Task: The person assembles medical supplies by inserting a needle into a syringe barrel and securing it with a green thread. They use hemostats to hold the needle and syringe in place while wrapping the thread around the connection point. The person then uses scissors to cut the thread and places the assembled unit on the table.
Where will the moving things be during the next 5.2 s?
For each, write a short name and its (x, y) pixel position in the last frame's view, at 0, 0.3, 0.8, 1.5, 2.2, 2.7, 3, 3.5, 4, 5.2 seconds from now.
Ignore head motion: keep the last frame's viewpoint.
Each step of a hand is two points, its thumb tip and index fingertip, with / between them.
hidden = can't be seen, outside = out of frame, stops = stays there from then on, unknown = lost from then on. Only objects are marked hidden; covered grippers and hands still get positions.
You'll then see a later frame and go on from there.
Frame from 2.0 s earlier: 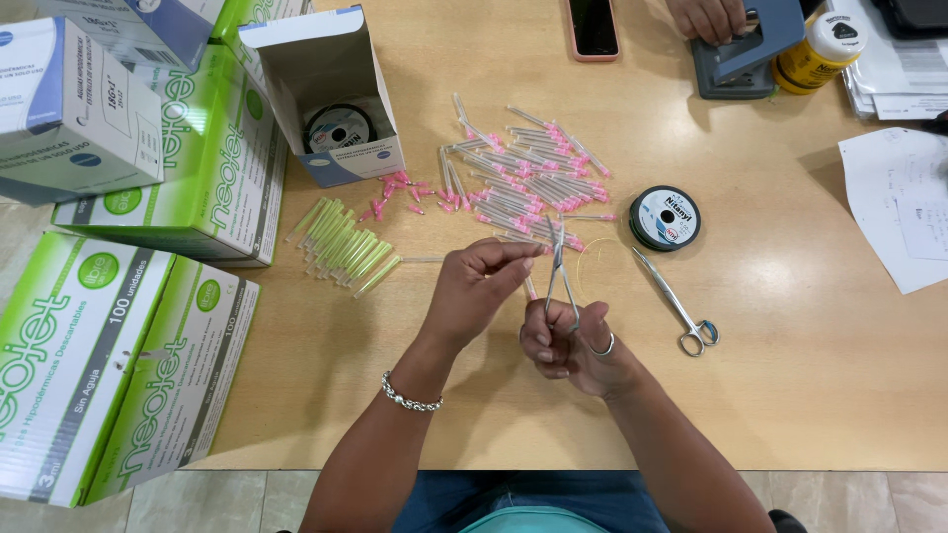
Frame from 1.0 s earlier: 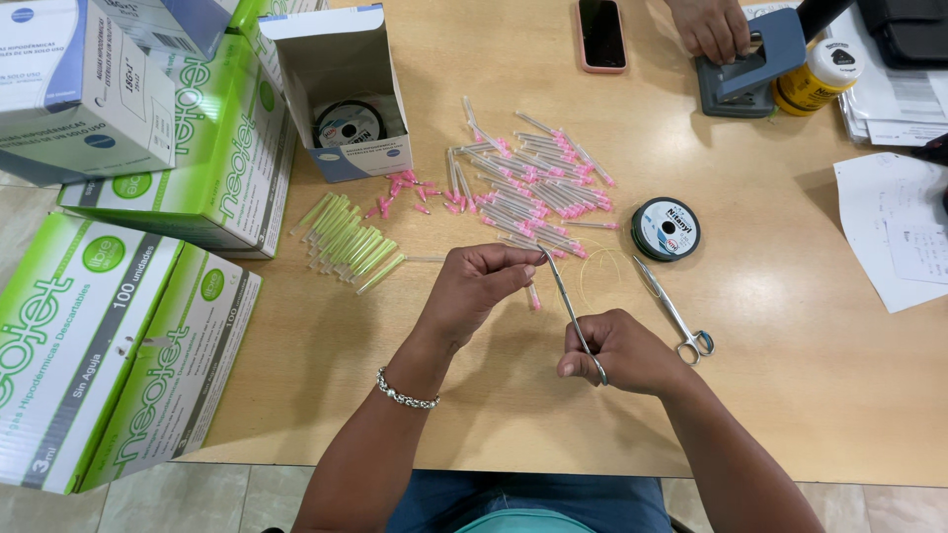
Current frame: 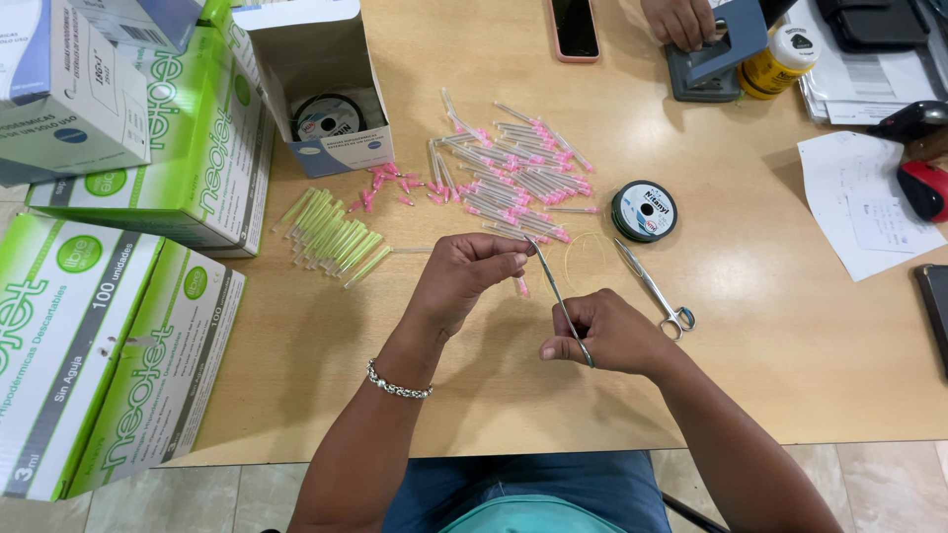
steel hemostat clamp: (561, 303) (566, 304) (565, 304) (546, 351) (544, 306) stops
needle with yellow-green thread: (548, 244) (550, 245) (550, 245) (532, 229) (517, 236) (524, 237) (525, 240) (496, 236) (532, 247) (519, 262)
left hand: (527, 262)/(531, 243) (527, 264)/(531, 244) (524, 263)/(530, 243) (494, 231)/(506, 196) (507, 239)/(520, 222) (512, 249)/(526, 243) (525, 256)/(530, 256) (490, 227)/(491, 208) (528, 264)/(539, 237) (516, 250)/(525, 234)
right hand: (538, 353)/(571, 348) (544, 355)/(574, 351) (544, 351)/(573, 347) (575, 397)/(568, 332) (545, 255)/(537, 247) (539, 221)/(534, 226) (536, 230)/(528, 233) (520, 248)/(516, 249) (545, 234)/(538, 237) (602, 218)/(600, 179)

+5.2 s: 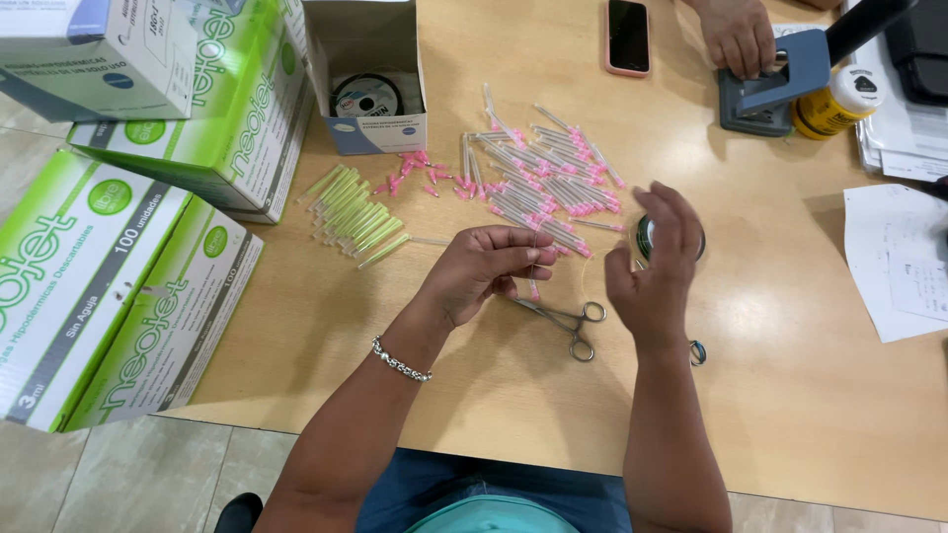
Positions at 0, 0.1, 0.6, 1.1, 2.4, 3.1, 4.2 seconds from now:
needle with yellow-green thread: (536, 269) (538, 276) (545, 264) (573, 260) (541, 244) (551, 250) (556, 247)
left hand: (535, 258)/(547, 242) (539, 264)/(551, 252) (545, 271)/(558, 245) (548, 285)/(569, 255) (540, 265)/(553, 229) (535, 267)/(557, 241) (547, 269)/(557, 241)
right hand: (628, 238)/(633, 198) (599, 244)/(587, 209) (558, 252)/(555, 250) (590, 245)/(576, 240) (562, 262)/(554, 266) (571, 259)/(562, 260) (576, 247)/(577, 247)

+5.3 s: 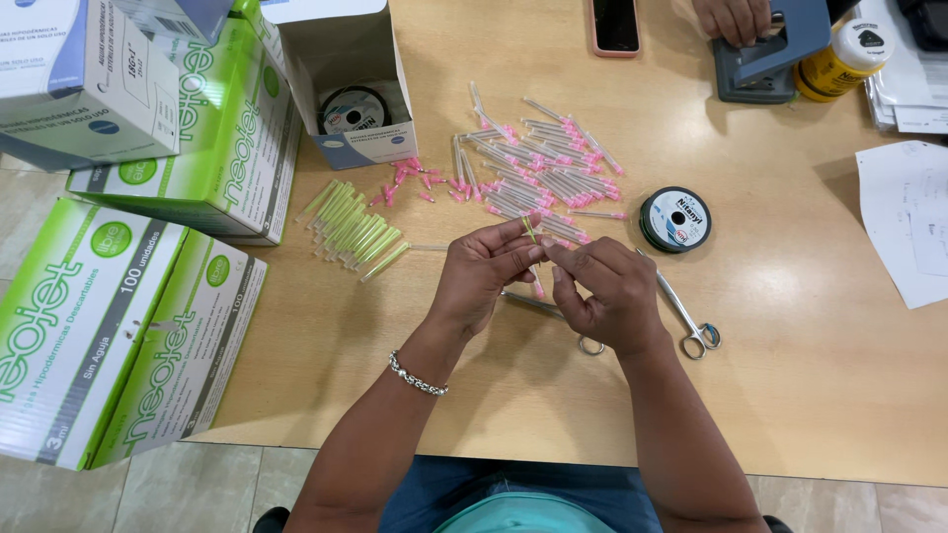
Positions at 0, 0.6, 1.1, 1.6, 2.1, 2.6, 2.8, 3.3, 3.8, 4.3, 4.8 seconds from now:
needle with yellow-green thread: (532, 237) (547, 263) (552, 285) (554, 284) (568, 281) (573, 280) (570, 283) (536, 304) (531, 306) (531, 311) (526, 319)
left hand: (544, 252)/(538, 217) (548, 289)/(549, 260) (552, 314)/(547, 268) (551, 292)/(552, 249) (570, 291)/(569, 262) (566, 288)/(570, 277) (560, 286)/(561, 281) (534, 312)/(528, 305) (527, 314)/(519, 286) (521, 308)/(527, 299) (513, 323)/(515, 321)
right hand: (558, 262)/(544, 255) (607, 278)/(627, 208) (539, 319)/(541, 239) (560, 284)/(562, 274) (579, 269)/(584, 273) (581, 271)/(588, 276) (577, 274)/(585, 279) (546, 295)/(549, 300) (543, 295)/(548, 299) (541, 295)/(545, 301) (536, 309)/(537, 312)

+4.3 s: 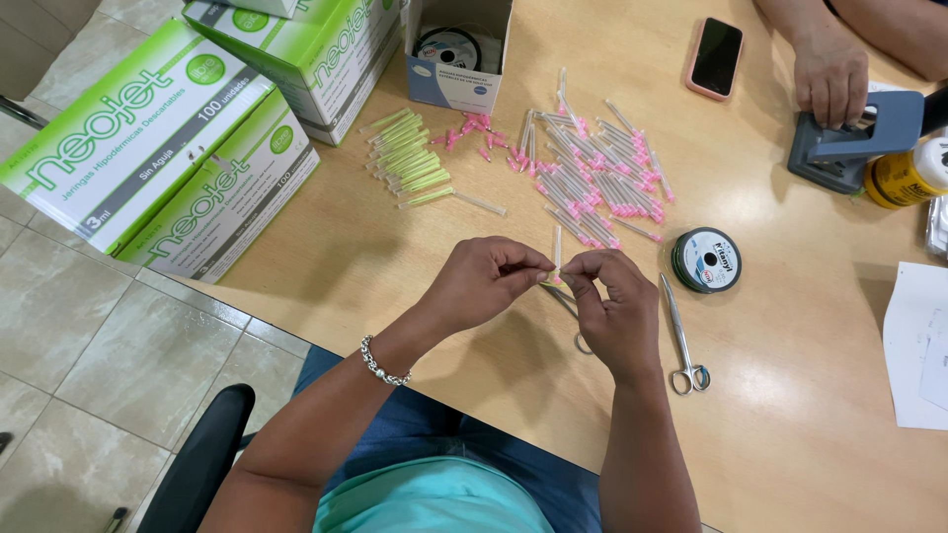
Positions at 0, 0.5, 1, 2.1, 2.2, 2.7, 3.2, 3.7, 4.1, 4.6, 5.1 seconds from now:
needle with yellow-green thread: (551, 280) (543, 286) (511, 295) (519, 271) (522, 270) (559, 256) (614, 235) (594, 240) (585, 243) stops
clear plastic needle cap: (480, 203) (480, 203) (480, 203) (480, 203) (480, 203) (490, 209) (584, 223) (568, 232) stops
left hand: (542, 274)/(551, 269) (529, 286)/(530, 287) (514, 300)/(514, 301) (517, 281)/(513, 275) (520, 278)/(517, 273) (495, 212)/(494, 210) (584, 227)/(597, 221) (587, 240)/(605, 232) (589, 249)/(589, 241) (575, 245)/(588, 239) (579, 241)/(589, 237)
right hand: (566, 267)/(569, 273) (556, 280)/(557, 281) (511, 315)/(520, 304) (533, 274)/(521, 275) (533, 270)/(524, 272) (572, 252)/(566, 252) (629, 234)/(626, 235) (608, 239)/(604, 238) (604, 245)/(596, 243) (605, 247)/(595, 243) (598, 241)/(597, 240)

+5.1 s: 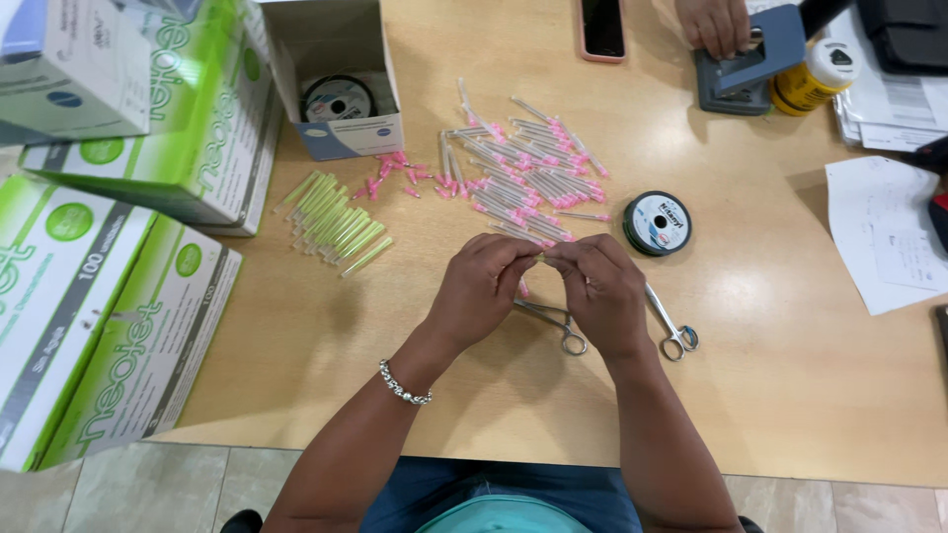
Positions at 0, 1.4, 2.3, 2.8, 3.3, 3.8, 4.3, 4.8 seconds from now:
needle with yellow-green thread: (542, 258) (548, 263) (549, 282) (540, 276) (545, 277) (547, 279) (541, 278) (535, 281)
clear plastic needle cap: (526, 259) (533, 265) (532, 280) (525, 278) stops
left hand: (533, 257)/(542, 251) (537, 263)/(543, 258) (546, 286)/(544, 281) (540, 286)/(538, 279) (541, 280)/(541, 275) (544, 285)/(542, 277) (540, 282)/(540, 279) (526, 284)/(537, 274)
right hand: (552, 252)/(550, 251) (543, 286)/(556, 240) (533, 293)/(536, 269) (538, 288)/(542, 273) (536, 292)/(540, 258) (539, 295)/(548, 253) (538, 283)/(538, 269) (540, 284)/(541, 274)

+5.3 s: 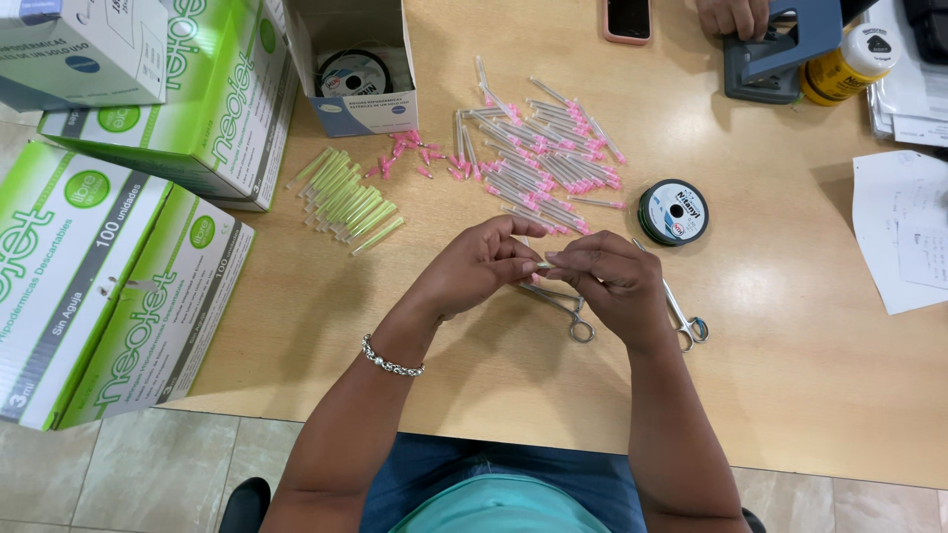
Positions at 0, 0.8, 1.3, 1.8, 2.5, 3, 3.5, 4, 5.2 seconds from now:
needle with yellow-green thread: (545, 265) (556, 266) (551, 274) (550, 279) (556, 285) (557, 282) (561, 286) (574, 283) (570, 248)
clear plastic needle cap: (535, 265) (544, 269) (539, 275) (538, 281) (544, 286) (545, 283) hidden hidden hidden
left hand: (536, 269)/(544, 234) (543, 278)/(548, 259) (550, 279)/(548, 265) (551, 289)/(547, 274) (549, 291)/(550, 280) (550, 287)/(553, 277) (564, 291)/(563, 281) (576, 292)/(572, 281) (553, 254)/(565, 245)
right hand: (547, 268)/(554, 256) (568, 262)/(571, 265) (560, 272)/(556, 280) (551, 279)/(556, 281) (574, 273)/(566, 288) (567, 277)/(562, 292) (568, 284)/(570, 290) (574, 291)/(582, 291) (572, 246)/(581, 247)

